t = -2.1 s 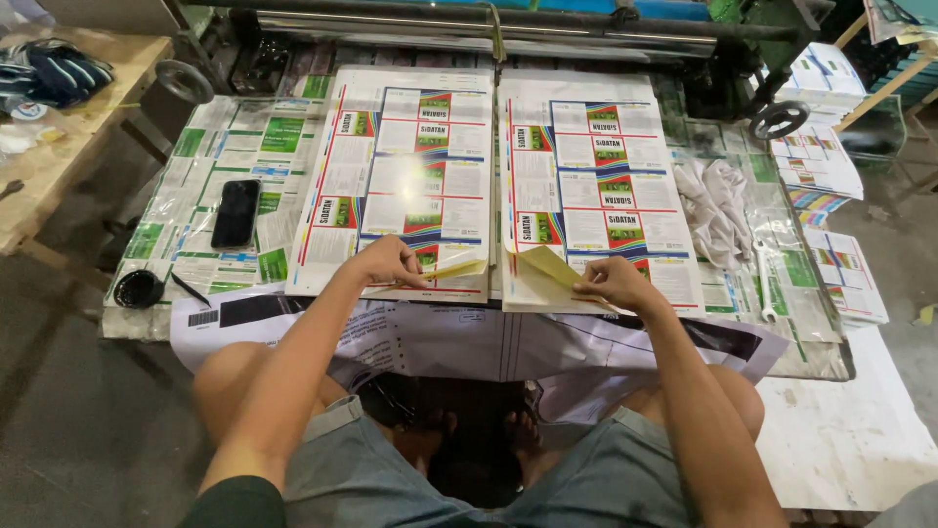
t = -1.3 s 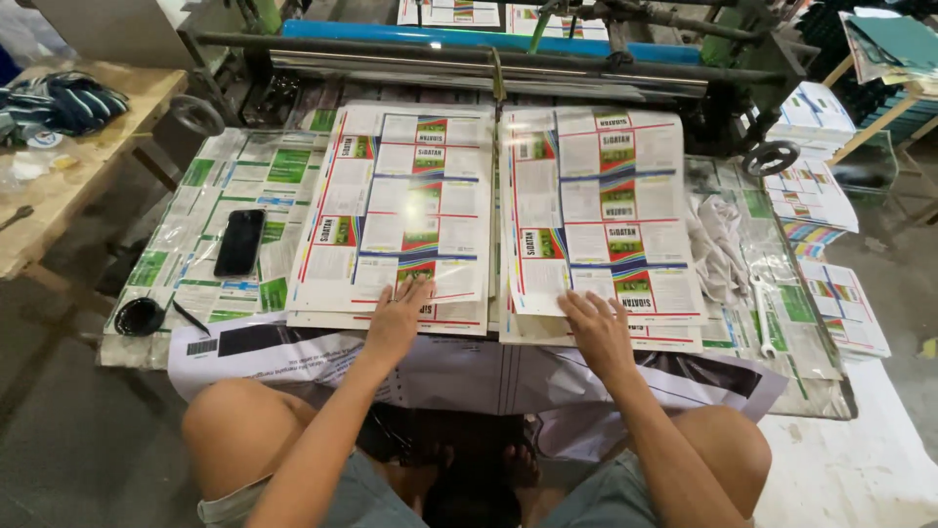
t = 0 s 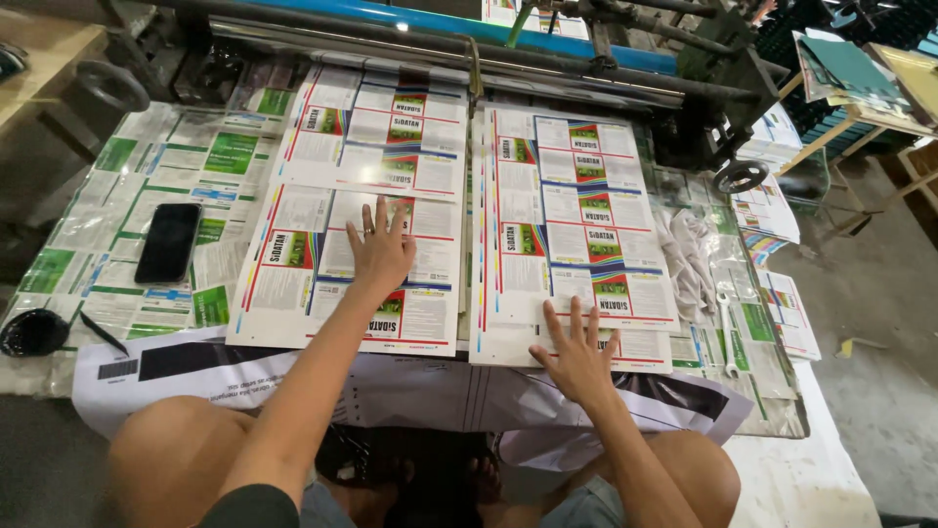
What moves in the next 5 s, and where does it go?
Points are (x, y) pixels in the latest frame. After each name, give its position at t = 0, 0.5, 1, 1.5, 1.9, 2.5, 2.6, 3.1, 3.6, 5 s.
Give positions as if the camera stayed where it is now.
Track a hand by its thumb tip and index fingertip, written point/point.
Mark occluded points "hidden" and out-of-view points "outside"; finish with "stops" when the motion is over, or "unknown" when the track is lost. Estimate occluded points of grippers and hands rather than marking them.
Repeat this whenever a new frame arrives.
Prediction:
printed packaging sheet: (381, 120) (388, 83) (388, 83) hidden hidden hidden hidden hidden hidden hidden
printed packaging sheet: (572, 210) (579, 178) (578, 165) (598, 153) (598, 153) (598, 153) hidden hidden hidden hidden
printed packaging sheet: (352, 257) (352, 257) (352, 257) (365, 251) (360, 256) (376, 196) (376, 189) (379, 144) (387, 117) hidden
printed packaging sheet: hidden (596, 311) (596, 311) (596, 311) (596, 311) (600, 244) (599, 243) (587, 233) (583, 216) (569, 151)
printed packaging sheet: hidden hidden hidden hidden hidden (364, 330) (364, 330) (364, 330) (364, 330) (363, 232)
left hand: (410, 239)/(398, 204) (416, 242)/(400, 214) (426, 260)/(420, 253) (392, 366)/(408, 314) (393, 332)/(393, 322) (398, 298)/(405, 283) (398, 287)/(406, 273) (403, 239)/(409, 225) (410, 299)/(405, 266) (346, 309)/(346, 307)
right hand: (531, 349)/(546, 304) (526, 301)/(543, 259) (524, 280)/(541, 238) (522, 312)/(542, 260) (549, 378)/(535, 332) (563, 348)/(552, 326) (562, 343)/(553, 326) (558, 343)/(553, 318) (553, 329)/(559, 297) (540, 282)/(553, 242)

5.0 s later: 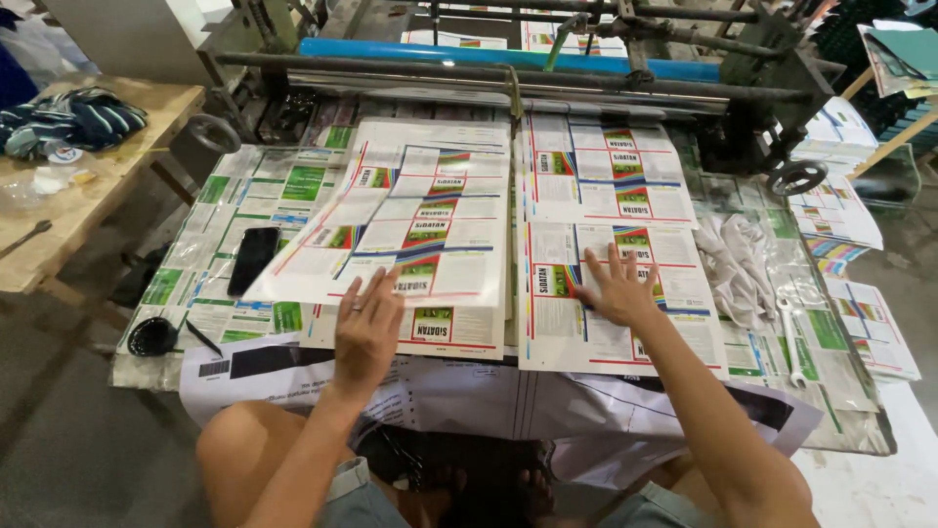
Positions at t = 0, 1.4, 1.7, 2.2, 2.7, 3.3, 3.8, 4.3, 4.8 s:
printed packaging sheet: (410, 220) (433, 167) (426, 156) (431, 128) (431, 128) hidden hidden hidden hidden
printed packaging sheet: (619, 286) (609, 236) (609, 229) (605, 213) (615, 203) (610, 176) (601, 153) (601, 153) hidden
printed packaging sheet: hidden (406, 274) (406, 274) (406, 274) (409, 248) (410, 225) (420, 223) (414, 201) (416, 167)
printed packaging sheet: hidden hidden hidden (612, 342) (612, 342) (612, 342) (612, 342) (609, 277) (589, 234)
left hand: (396, 299)/(396, 297) (430, 259)/(440, 240) (429, 261)/(441, 223) (424, 375)/(433, 330) (409, 348)/(425, 337) (411, 315)/(418, 289) (419, 331)/(430, 310) (430, 289)/(437, 276) (426, 256)/(438, 239)
right hand: (577, 286)/(591, 249) (599, 331)/(599, 325) (613, 322)/(611, 299) (591, 318)/(583, 296) (593, 296)/(585, 274) (585, 260)/(583, 237) (570, 385)/(559, 331) (578, 361)/(578, 358) (598, 334)/(599, 329)

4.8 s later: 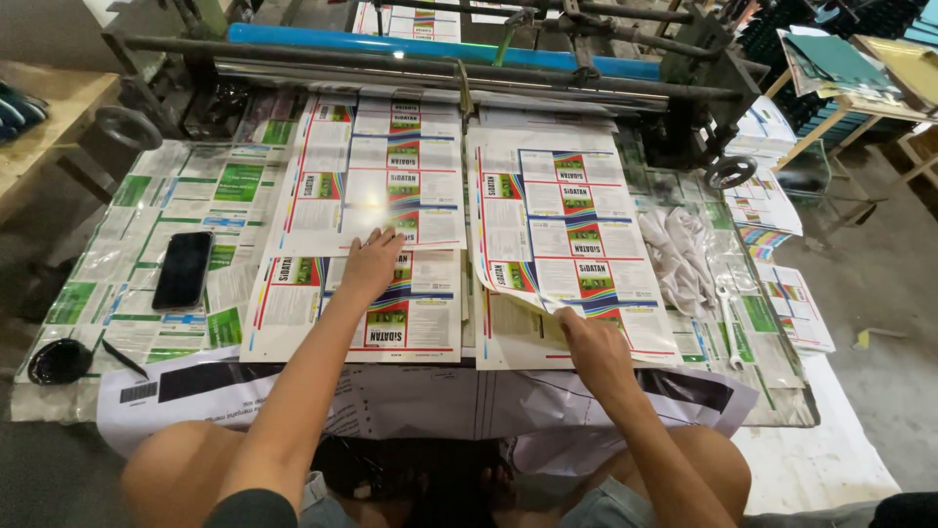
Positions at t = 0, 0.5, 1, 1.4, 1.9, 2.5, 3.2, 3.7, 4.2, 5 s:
printed packaging sheet: (375, 164) (372, 137) (372, 137) (372, 137) hidden hidden hidden hidden hidden hidden
printed packaging sheet: (566, 235) (560, 240) (564, 227) (566, 205) (563, 186) (567, 144) (567, 144) hidden hidden hidden
printed packaging sheet: (358, 299) (358, 299) (358, 299) (371, 246) (371, 236) (377, 223) (385, 181) (379, 158) (375, 125) (375, 125)
printed packaging sheet: hidden hidden (578, 340) (578, 340) (578, 340) (578, 340) (578, 246) (569, 223) (565, 223) (558, 183)
printed packaging sheet: hidden hidden hidden hidden hidden hidden (365, 294) (365, 294) (365, 294) (342, 227)
left hand: (387, 256)/(399, 238) (412, 336)/(407, 302) (385, 365)/(393, 338) (384, 368)/(392, 336) (373, 321)/(369, 320) (388, 327)/(384, 308) (390, 275)/(388, 267) (387, 259)/(391, 223) (396, 376)/(400, 329) (386, 351)/(389, 333)
right hand: (565, 329)/(566, 323) (556, 346)/(541, 323) (550, 307)/(541, 284) (547, 287)/(538, 267) (543, 259)/(535, 240) (538, 383)/(523, 338) (548, 352)/(554, 352) (591, 298)/(582, 265) (554, 326)/(537, 299) (539, 268)/(529, 246)

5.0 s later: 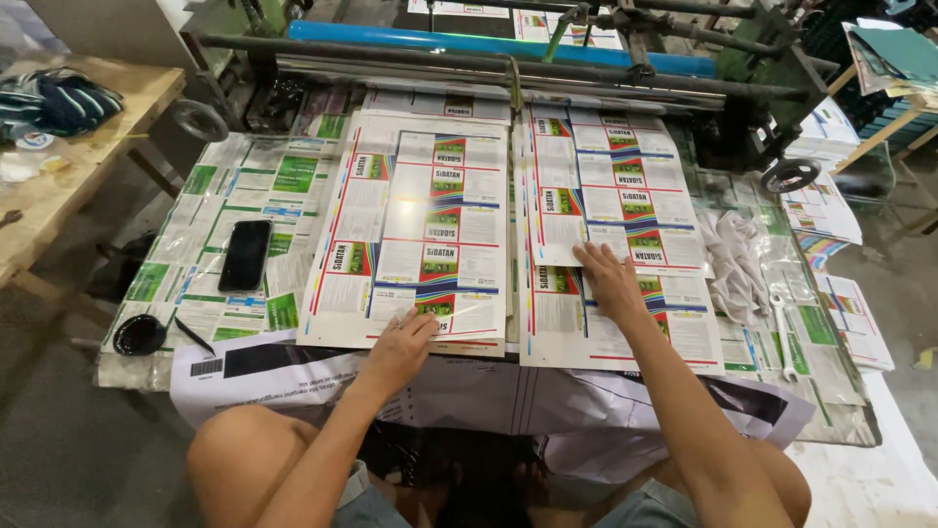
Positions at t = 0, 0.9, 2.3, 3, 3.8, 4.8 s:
printed packaging sheet: (613, 185) (617, 156) hidden hidden hidden hidden
printed packaging sheet: (419, 227) (444, 228) (430, 160) (439, 133) hidden hidden
printed packaging sheet: (621, 320) (621, 320) (631, 227) (620, 217) (624, 184) (623, 155)
printed packaging sheet: hidden hidden (429, 270) (429, 270) (447, 222) (458, 237)
left hand: (431, 347)/(435, 329) (436, 334)/(444, 312) (442, 243)/(447, 217) (427, 365)/(439, 325) (429, 338)/(431, 333) (436, 332)/(436, 321)
right hand: (585, 270)/(576, 247) (582, 378)/(571, 337) (626, 309)/(618, 291) (598, 320)/(586, 293) (600, 277)/(587, 253) (583, 380)/(571, 338)

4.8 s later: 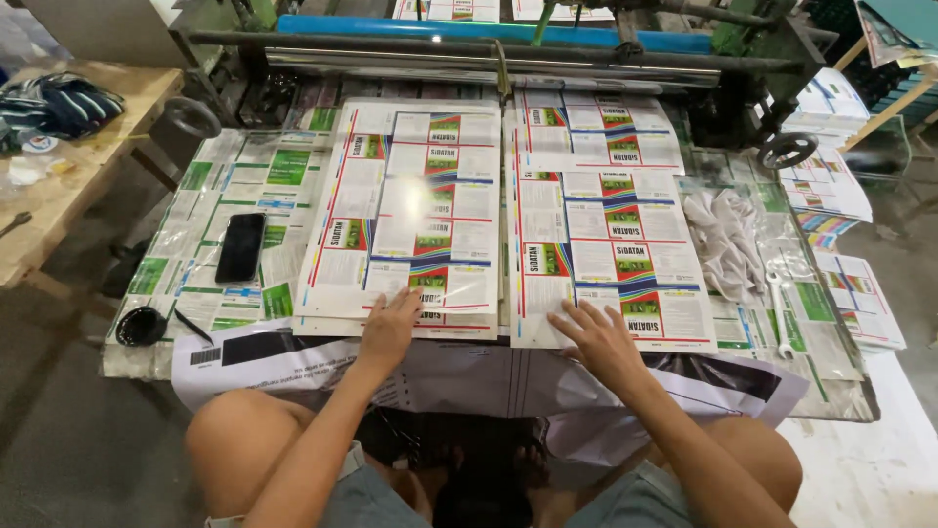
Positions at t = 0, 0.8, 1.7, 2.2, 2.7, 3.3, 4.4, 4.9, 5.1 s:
printed packaging sheet: (410, 205) (410, 172) (412, 104) (412, 104) (412, 104) hidden hidden hidden hidden
printed packaging sheet: (607, 246) (599, 222) (612, 218) (600, 187) (601, 170) (601, 144) (594, 104) hidden hidden
printed packaging sheet: hidden (402, 233) (402, 233) (402, 233) (396, 208) (395, 190) (408, 183) (407, 154) (409, 145)
printed packaging sheet: hidden hidden hidden (607, 310) (607, 310) (607, 310) (596, 227) (592, 219) (591, 218)
left hand: (419, 311)/(419, 301) (419, 265)/(422, 253) (438, 304)/(435, 275) (414, 347)/(421, 307) (411, 326)/(414, 314) (404, 300)/(407, 269) (417, 283)/(424, 264) (416, 247)/(423, 231) (418, 230)/(426, 214)
right hand: (563, 355)/(551, 314) (581, 312)/(591, 314) (591, 323)/(574, 294) (577, 283)/(565, 262) (570, 254)/(561, 233) (570, 242)/(565, 217) (562, 353)/(551, 314) (572, 318)/(578, 320) (571, 315)/(578, 317)

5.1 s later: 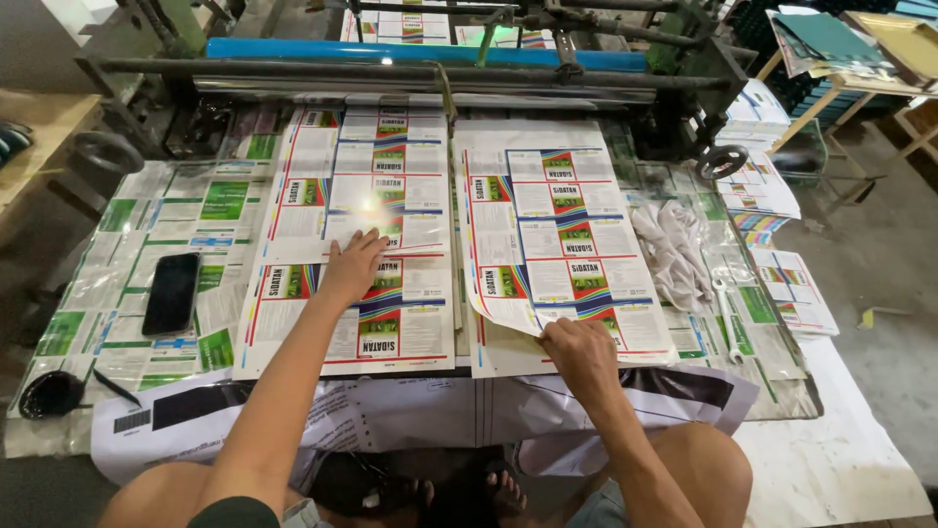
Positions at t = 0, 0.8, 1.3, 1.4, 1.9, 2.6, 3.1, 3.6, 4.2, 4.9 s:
printed packaging sheet: (361, 176) (346, 131) (346, 131) (346, 131) hidden hidden hidden hidden hidden hidden
printed packaging sheet: (554, 241) (556, 236) (546, 202) (545, 198) (548, 183) (544, 144) (544, 144) hidden hidden hidden
printed packaging sheet: (346, 308) (346, 308) (346, 308) (332, 250) (338, 235) (343, 234) (363, 222) (361, 186) (371, 165) (376, 140)
printed packaging sheet: hidden hidden (564, 327) (564, 327) (564, 327) (564, 327) (564, 327) (561, 235) (555, 229) (565, 224)
left hand: (378, 258)/(385, 240) (387, 387)/(389, 335) (379, 368)/(382, 342) (379, 362)/(381, 348) (376, 360)/(375, 353) (378, 353)/(383, 326) (383, 326)/(389, 307) (384, 280)/(390, 267) (385, 248)/(391, 235) (405, 359)/(400, 312)
right hand: (542, 338)/(549, 340) (544, 348)/(523, 322) (532, 304)/(517, 282) (528, 299)/(517, 277) (530, 270)/(516, 253) (520, 326)/(511, 291) (530, 383)/(506, 330) (533, 337)/(539, 337) (531, 336)/(536, 334) (548, 343)/(531, 322)

